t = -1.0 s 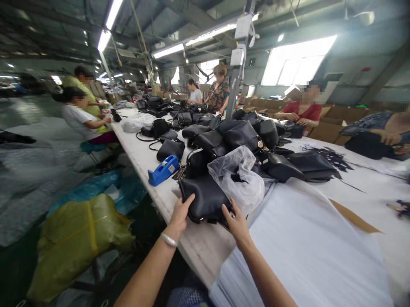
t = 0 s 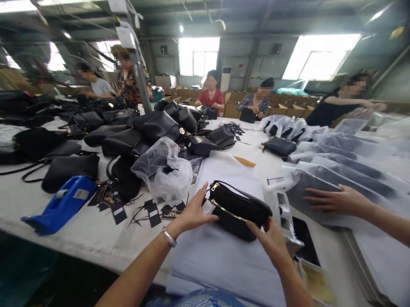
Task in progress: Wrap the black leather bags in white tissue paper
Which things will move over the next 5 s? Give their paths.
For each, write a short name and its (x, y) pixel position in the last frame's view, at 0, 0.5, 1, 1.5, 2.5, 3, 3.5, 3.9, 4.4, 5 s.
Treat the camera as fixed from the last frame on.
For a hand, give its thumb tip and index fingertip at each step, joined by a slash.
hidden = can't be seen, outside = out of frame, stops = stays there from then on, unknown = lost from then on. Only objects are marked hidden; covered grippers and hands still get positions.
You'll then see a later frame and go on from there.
black leather bag: (238, 211) (235, 210) (230, 190) (229, 195) (231, 198) stops
white tissue paper sheet: (227, 230) (227, 230) (227, 230) (227, 230) (227, 230) (227, 230) (229, 180) (231, 185) (227, 199) (228, 212)
left hand: (215, 218)/(207, 184) (198, 217)/(207, 196) (195, 198)/(207, 186) (195, 204)/(206, 193) (229, 212)/(232, 199) (223, 210)/(232, 199) (226, 210)/(231, 200) (219, 188)/(228, 175) (211, 188)/(216, 191) (232, 212)/(237, 197)
right hand: (249, 221)/(254, 210) (249, 218)/(250, 203) (254, 203)/(248, 194) (245, 207)/(250, 195) (311, 276)/(317, 269) (244, 164)/(241, 160) (226, 154)/(226, 153) (228, 162)/(227, 162) (250, 195)/(241, 191) (247, 211)/(239, 207)

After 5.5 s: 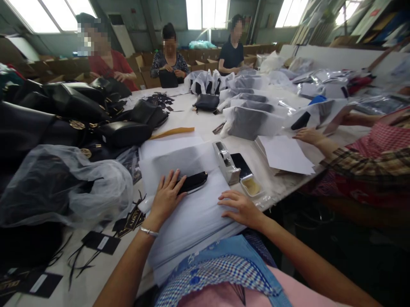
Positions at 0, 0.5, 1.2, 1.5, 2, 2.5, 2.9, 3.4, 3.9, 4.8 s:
white tissue paper sheet: (189, 194) (186, 197) (183, 172) (180, 171) stops
left hand: (185, 192)/(186, 177) (185, 190)/(184, 175) (179, 185)/(181, 181) (172, 183)/(179, 182) (173, 171)/(174, 176) (174, 170)/(175, 164) (163, 171)/(165, 163) (182, 178)/(185, 169) (186, 181)/(185, 168) (185, 181)/(185, 169)
right hand: (222, 213)/(218, 204) (214, 207)/(214, 209) (200, 173)/(199, 167) (195, 176)/(190, 173) (198, 165)/(193, 165) (185, 165)/(184, 164) (184, 162)/(184, 163) (189, 156)/(185, 150) (239, 165)/(237, 168) (239, 174)/(238, 180)

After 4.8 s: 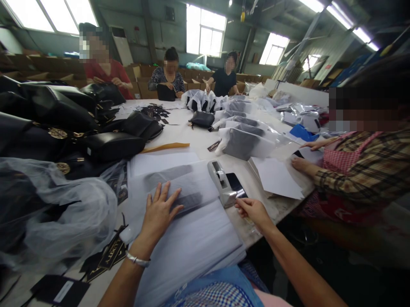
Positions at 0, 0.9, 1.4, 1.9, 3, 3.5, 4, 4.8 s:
left hand: (180, 204)/(180, 190) (176, 205)/(180, 189) (177, 204)/(180, 188) (179, 203)/(179, 189) (168, 195)/(169, 179) (151, 195)/(154, 175) (151, 196)/(153, 176) (178, 177)/(177, 167)
right hand: (236, 198)/(235, 204) (184, 178)/(188, 176) (194, 163)/(199, 162) (229, 186)/(229, 192) (232, 191)/(228, 194) (162, 187)/(169, 184) (159, 187)/(166, 174) (191, 208)/(180, 189)

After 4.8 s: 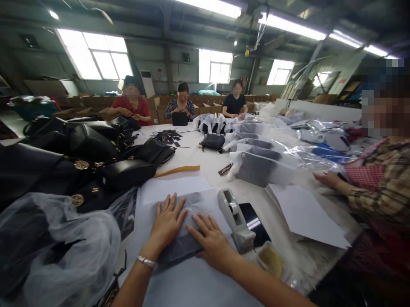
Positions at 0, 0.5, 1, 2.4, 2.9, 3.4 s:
black leather bag: (183, 229) (173, 191) (196, 169) (241, 167) (245, 158) (245, 163)
white tissue paper sheet: (183, 229) (173, 191) (196, 169) (241, 167) (245, 158) (245, 163)
left hand: (185, 210)/(184, 198) (145, 210)/(139, 197) (177, 181)/(171, 173) unknown
right hand: (199, 253)/(186, 227) (189, 193)/(187, 177) (212, 169)/(213, 160) (236, 173)/(236, 178) (239, 169)/(239, 169) (230, 191)/(225, 187)

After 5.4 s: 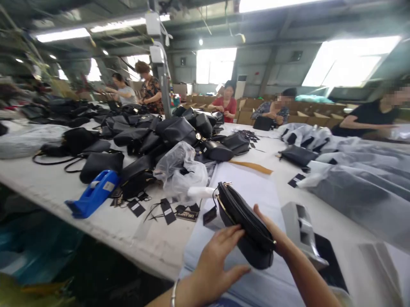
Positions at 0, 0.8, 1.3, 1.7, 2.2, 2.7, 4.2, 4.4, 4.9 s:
black leather bag: (245, 225) (262, 228) (256, 226) (247, 190) (242, 216) stops
white tissue paper sheet: (237, 226) (237, 226) (237, 226) (237, 226) (237, 226) (228, 227) (232, 242) (230, 242) (237, 238)
left hand: (249, 272)/(245, 231) (229, 216)/(224, 189) (210, 214)/(220, 192) (201, 193)/(218, 184) (207, 269)/(218, 246) (205, 253)/(217, 250) (195, 290)/(215, 287) outside/(212, 305) (210, 235)/(214, 220)

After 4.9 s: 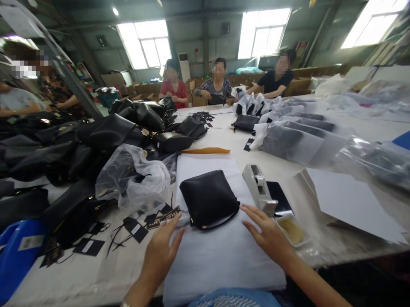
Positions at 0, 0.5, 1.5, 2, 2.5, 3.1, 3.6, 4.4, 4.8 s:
white tissue paper sheet: (217, 222) (217, 222) (217, 222) (217, 222) (217, 222) (215, 189) (215, 188) (213, 184) (212, 177)
left hand: (181, 234)/(182, 217) (195, 201)/(188, 183) (213, 205)/(213, 188) (209, 205)/(213, 187) (210, 210)/(212, 189) (210, 209)/(212, 188) (210, 208)/(212, 189) (209, 207)/(211, 189) (201, 158)/(204, 151)
right hand: (246, 222)/(240, 209) (227, 197)/(232, 180) (290, 230)/(292, 222) (256, 176)/(257, 178) (212, 160)/(212, 155) (211, 160)/(212, 159) (212, 161)/(212, 158) (217, 157)/(217, 157) (215, 154)/(217, 151)

